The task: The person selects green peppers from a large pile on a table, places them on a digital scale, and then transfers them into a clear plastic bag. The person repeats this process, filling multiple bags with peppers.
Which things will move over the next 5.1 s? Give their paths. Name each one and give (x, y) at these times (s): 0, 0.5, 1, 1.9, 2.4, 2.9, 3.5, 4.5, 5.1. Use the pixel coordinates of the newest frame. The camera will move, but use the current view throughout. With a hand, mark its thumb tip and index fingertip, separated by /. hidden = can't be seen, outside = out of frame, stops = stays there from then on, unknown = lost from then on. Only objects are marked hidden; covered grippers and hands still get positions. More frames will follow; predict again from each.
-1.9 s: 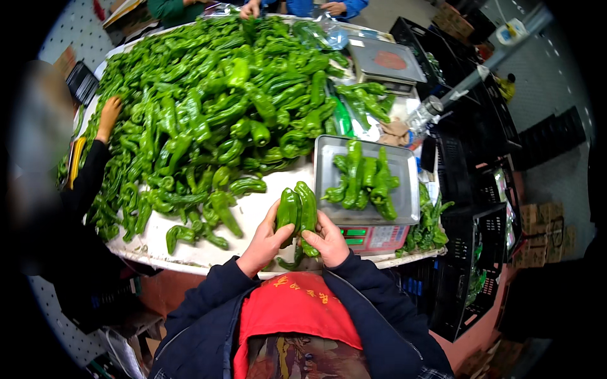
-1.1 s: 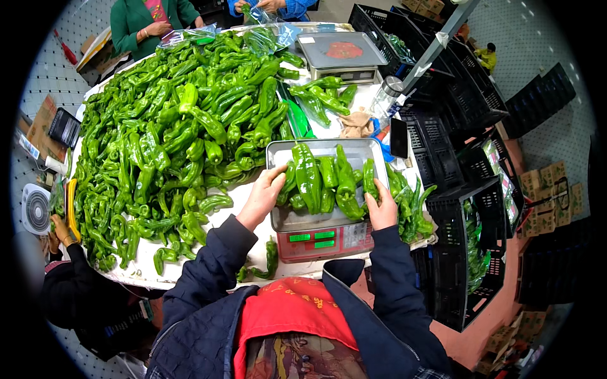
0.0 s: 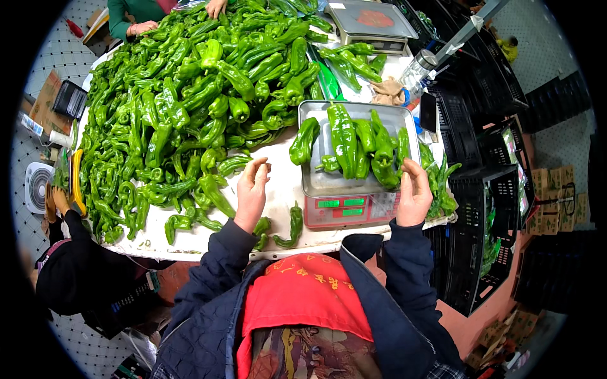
clear plastic bag with green label: hidden hidden (332, 84) (348, 66) (356, 64) (350, 73) (344, 63) (170, 188) (201, 192)
left hand: (264, 168)/(267, 162) (275, 191)/(275, 185) (278, 202)/(279, 200) (279, 199)/(280, 198) (284, 203)/(285, 202) (281, 207)/(283, 206) (281, 206)/(283, 206) (192, 222)/(191, 214) (214, 216)/(197, 213)
right hand: (404, 176)/(406, 164) (407, 125)/(406, 113) (347, 99)/(354, 95) (373, 51)/(377, 53) (399, 70)/(398, 67) (350, 104)/(355, 92) (365, 70)/(366, 70) (263, 210)/(232, 184) (264, 204)/(260, 209)

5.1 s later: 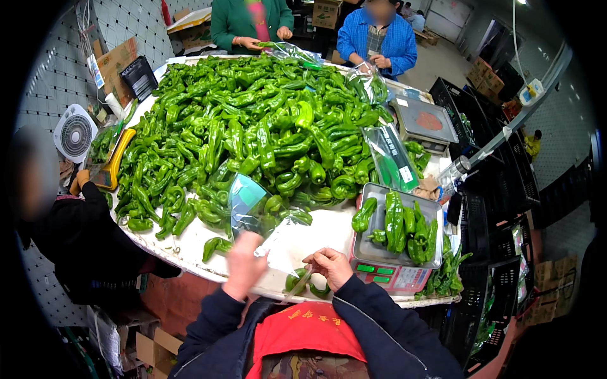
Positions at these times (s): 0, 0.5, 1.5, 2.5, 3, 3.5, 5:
clear plastic bag with green label: (266, 227) (284, 226) (307, 244) (315, 245) (315, 246) (315, 248) (297, 247)
slender green pepper: (432, 241) (432, 241) (432, 241) (432, 241) (442, 232) (438, 232) (318, 257)
thin green pepper: hidden hidden hidden (418, 238) (418, 238) (421, 236) (300, 261)
left hand: (273, 251)/(259, 244) (299, 269)/(297, 268) (331, 284)/(324, 285) (309, 272)/(306, 271) (303, 268)/(303, 269) (300, 266)/(301, 267) (332, 286)/(339, 271)
right hand: (316, 254)/(311, 258) (323, 266)/(319, 271) (313, 279)/(307, 266) (410, 257)/(433, 235) (442, 251)/(444, 241) (418, 259)/(421, 243) (335, 266)/(326, 256)

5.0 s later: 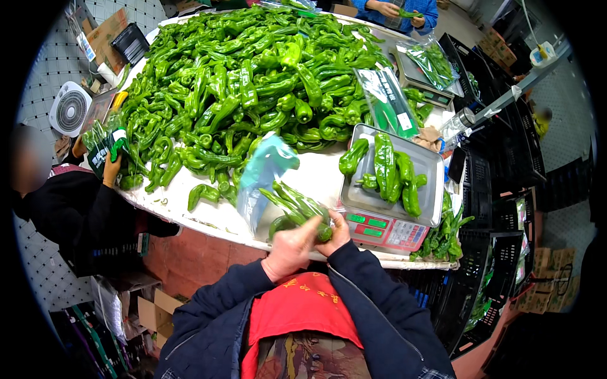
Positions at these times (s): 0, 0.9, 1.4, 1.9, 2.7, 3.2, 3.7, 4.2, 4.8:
clear plastic bag with green label: (275, 189) (276, 198) (276, 199) (274, 199) (271, 198) (268, 199) (267, 197) (274, 200) (270, 205)
slender green pepper: (303, 204) (277, 189) (277, 190) (279, 189) (273, 189) (268, 188) hidden hidden hidden
thin green pepper: (287, 208) (260, 208) (265, 209) (263, 209) (262, 210) (257, 209) hidden hidden hidden
pair of green peppers: (402, 173) (402, 173) (401, 171) (404, 169) (332, 244) (319, 249) (286, 214) hidden hidden
left hand: (314, 234)/(321, 217) (292, 212)/(289, 213) (305, 223)/(307, 216) (307, 221)/(301, 221) (307, 218)/(306, 208) (309, 227)/(310, 211) (315, 235)/(318, 219) (309, 235)/(314, 217) (282, 211)/(279, 212)
right hand: (322, 214)/(313, 203) (399, 202)/(415, 182) (398, 181)/(408, 160) (410, 172)/(417, 155) (336, 238)/(326, 224) (314, 238)/(307, 230) (295, 207)/(291, 195) (289, 236)/(281, 218) (287, 242)/(284, 227)

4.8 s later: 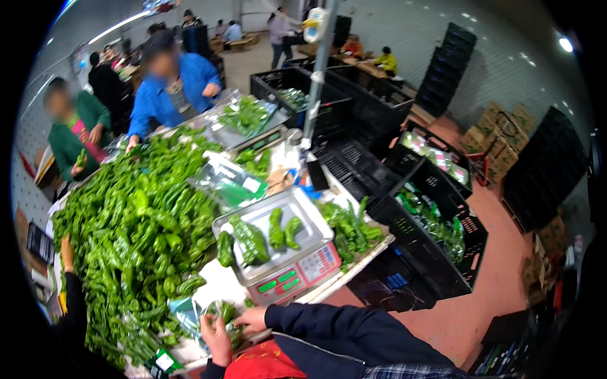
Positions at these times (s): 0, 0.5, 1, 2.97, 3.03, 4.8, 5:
long wrinkled green pepper: (276, 229) (276, 229) (275, 228) (238, 305) (238, 305) (211, 313) (211, 314)
curved green pepper: (292, 232) (292, 232) (292, 232) (292, 232) (292, 232) (291, 220) (262, 225)
left hand: (218, 319)/(216, 321) (211, 314)/(214, 321) (236, 318)/(232, 316) (216, 306)/(222, 301) (218, 307)/(219, 302) (233, 317)/(236, 317) (233, 318)/(237, 318)
right hand: (246, 335)/(236, 327) (253, 307)/(249, 282) (279, 249)/(277, 228) (261, 287)/(253, 293) (263, 287)/(255, 292) (294, 230)/(290, 212) (266, 234)/(264, 216)

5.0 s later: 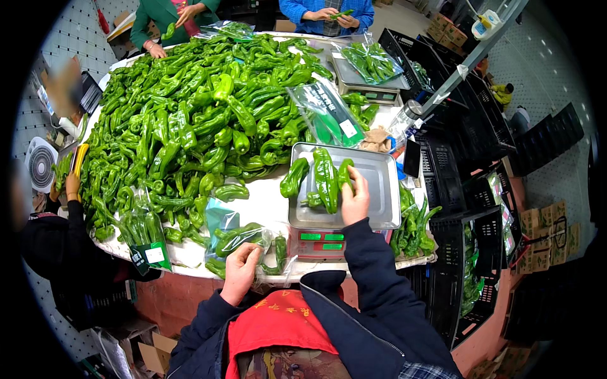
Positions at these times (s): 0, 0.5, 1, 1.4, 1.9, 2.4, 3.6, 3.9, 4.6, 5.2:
clear plastic bag with green label: (242, 239) (240, 239) (235, 239) (232, 238) (234, 235) (240, 232) (230, 235) (228, 235) (223, 234) (230, 237)
large long green pepper: (325, 179) (342, 174) (296, 264) (261, 254) hidden hidden hidden hidden hidden hidden
curved green pepper: (345, 175) (338, 178) (331, 180) (331, 180) (331, 180) (332, 176) (262, 249) (262, 251) (271, 260) (269, 256)
small green pepper: (313, 200) (313, 200) (313, 200) (313, 200) (313, 200) (315, 198) (279, 271) (278, 270) (256, 240) hidden
left hand: (259, 250)/(262, 252) (259, 254)/(262, 256) (256, 251)/(261, 250) (271, 255)/(273, 247) (266, 255)/(270, 247) (267, 252)/(267, 243) (250, 244)/(255, 241) (253, 246)/(255, 244) (259, 256)/(253, 227) (270, 254)/(270, 253)
right hand: (341, 185)/(350, 167) (350, 185)/(356, 170) (317, 272)/(307, 251) (280, 270)/(273, 246) (259, 244)/(254, 217) (315, 211)/(320, 190) (286, 263)/(279, 246) (284, 268)/(280, 246) (299, 265)/(285, 252) (288, 262)/(277, 253)

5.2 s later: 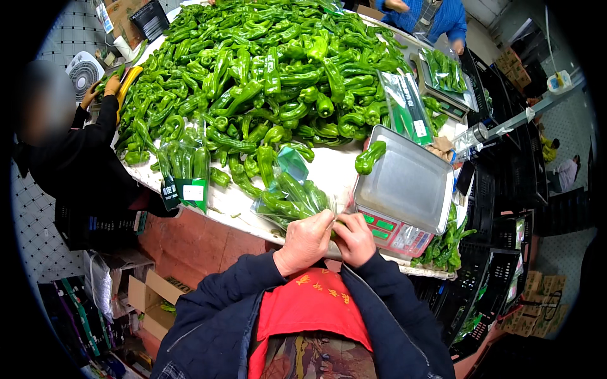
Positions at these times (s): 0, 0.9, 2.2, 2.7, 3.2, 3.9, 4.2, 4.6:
clear plastic bag with green label: (294, 194) (307, 197) (436, 185) (436, 186) (430, 185) (431, 194) stops
stout green pepper: (370, 157) (368, 157) (416, 231) (411, 213) (432, 203) stops
left hand: (330, 223)/(331, 222) (296, 190)/(301, 190) (416, 216)/(419, 214) (416, 205)/(417, 204) (430, 220)/(432, 218) (391, 228)/(404, 217) (386, 229)/(395, 204) (384, 233)/(395, 189)
right hand: (338, 237)/(333, 224) (353, 178)/(361, 153) (411, 251)/(424, 234) (404, 228)/(419, 212) (425, 214)/(439, 202) (420, 245)/(429, 235) (433, 244)/(462, 231) (434, 234)/(457, 217)

